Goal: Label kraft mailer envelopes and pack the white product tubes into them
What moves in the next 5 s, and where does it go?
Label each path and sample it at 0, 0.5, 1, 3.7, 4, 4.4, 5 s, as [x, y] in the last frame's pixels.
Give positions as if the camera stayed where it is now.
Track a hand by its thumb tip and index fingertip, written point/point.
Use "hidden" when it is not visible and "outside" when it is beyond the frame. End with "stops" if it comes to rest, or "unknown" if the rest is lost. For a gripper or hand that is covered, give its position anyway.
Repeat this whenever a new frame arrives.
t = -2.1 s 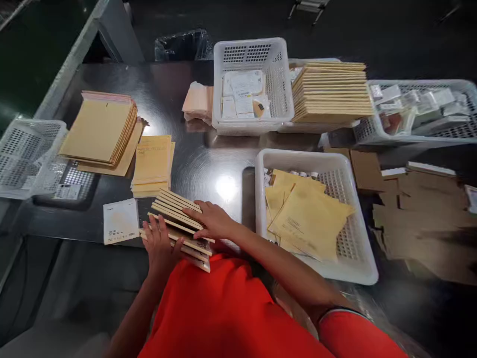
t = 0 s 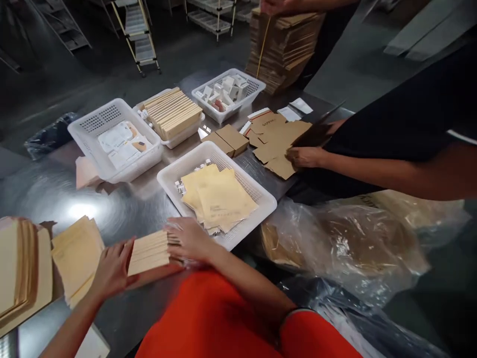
stack of stiff kraft mailers: [149, 257] [136, 236] [130, 226] stops
bunch of yellow padded envelopes: [218, 198] [218, 198] [213, 199] hidden [218, 216] [217, 202] [216, 195]
small white product tube: hidden hidden hidden [210, 166] [213, 168] [188, 165] [127, 319]
left hand: [136, 270]/[134, 240] [122, 241]/[110, 214] [180, 206]/[174, 191] [210, 166]/[208, 168] [211, 170]/[209, 169] [190, 166]/[191, 168] [133, 317]/[138, 326]
right hand: [164, 253]/[164, 230] [226, 224]/[224, 215] [220, 203]/[234, 184] unknown

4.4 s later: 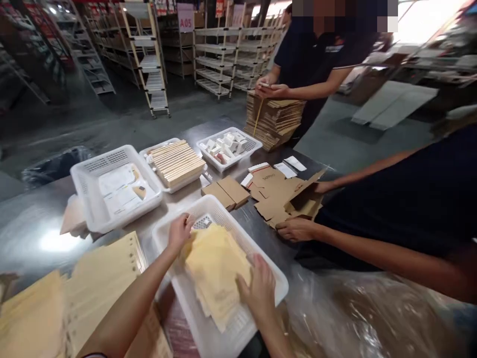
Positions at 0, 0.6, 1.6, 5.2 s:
small white product tube: [187, 221] outside outside hidden
left hand: [190, 223]/[190, 225] outside outside outside
right hand: [240, 274]/[250, 257] outside outside outside

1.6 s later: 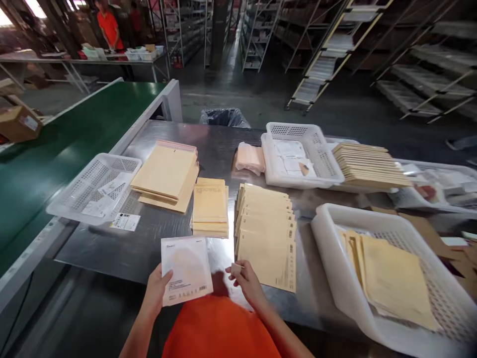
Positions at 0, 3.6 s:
flat white product packet: [186, 268] [238, 268]
left hand: [175, 268]/[175, 261] [192, 248]/[197, 247]
right hand: [231, 267]/[236, 267] [250, 275]/[248, 275]

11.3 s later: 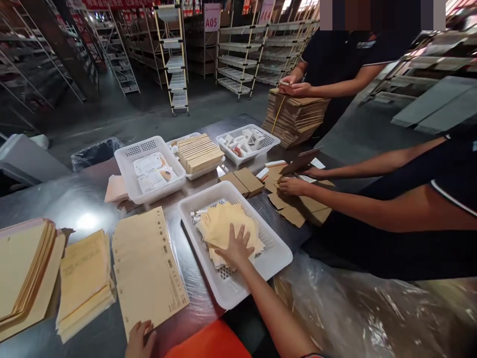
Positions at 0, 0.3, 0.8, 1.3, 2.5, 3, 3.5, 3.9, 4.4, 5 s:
bunch of yellow padded envelopes: [227, 231] [229, 231] [229, 232] [229, 232] [215, 307] [177, 326] [203, 291] [219, 290] [198, 294] [205, 284]
left hand: [158, 326]/[155, 323] [195, 282]/[197, 276] unknown
right hand: [216, 249]/[231, 225] [216, 235]/[235, 226] [236, 239]/[240, 228] [234, 242]/[234, 232] [230, 323]/[223, 296] [195, 340]/[201, 297] [212, 301]/[215, 279] [228, 300]/[230, 280] [205, 288]/[204, 283] [204, 291]/[214, 274]

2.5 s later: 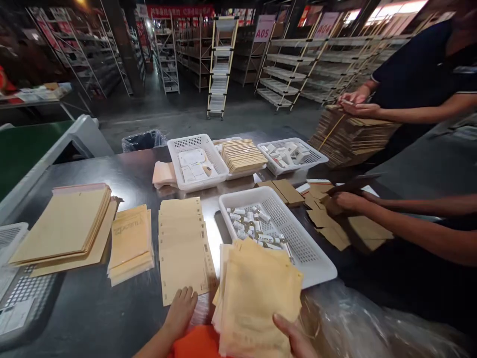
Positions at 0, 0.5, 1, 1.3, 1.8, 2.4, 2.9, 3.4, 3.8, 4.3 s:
bunch of yellow padded envelopes: [257, 296] [220, 297] [246, 274] [260, 280] [235, 282] [235, 278] [228, 277] stops
yellow padded envelope: [130, 236] [130, 236] [130, 236] [130, 236] [130, 236] [130, 236] [131, 235] [126, 240] [98, 322] [85, 252]
right hand: [275, 313]/[262, 291] [240, 316]/[240, 285] [256, 289]/[253, 273] [270, 294]/[268, 279] [243, 279]/[238, 275] [234, 283]/[246, 271] [223, 295]/[234, 282] [225, 297]/[231, 282] stops

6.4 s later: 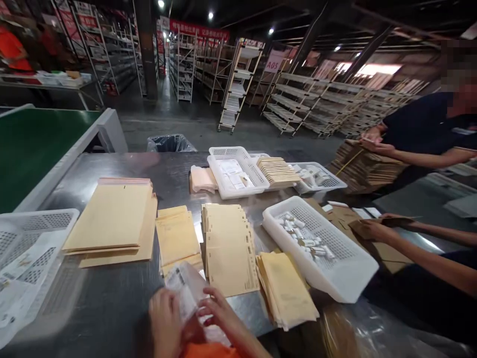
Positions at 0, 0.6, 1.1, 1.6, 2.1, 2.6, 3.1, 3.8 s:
white shipping label: [186, 290] [220, 306] [233, 309] [214, 320] outside [191, 334] [208, 323] [252, 322]
left hand: [172, 297]/[174, 300] [206, 314]/[212, 312] [219, 309]/[210, 309] [211, 294]/[204, 293] [149, 331]/[151, 327] [180, 324]/[172, 317] [186, 303]/[194, 296] [223, 304]/[208, 273]
right hand: [206, 297]/[201, 294] [225, 306]/[227, 316] [238, 302]/[228, 289] [225, 317]/[225, 321] [195, 334]/[193, 339] [208, 320]/[208, 326] [227, 306]/[223, 311] [231, 284]/[230, 290]

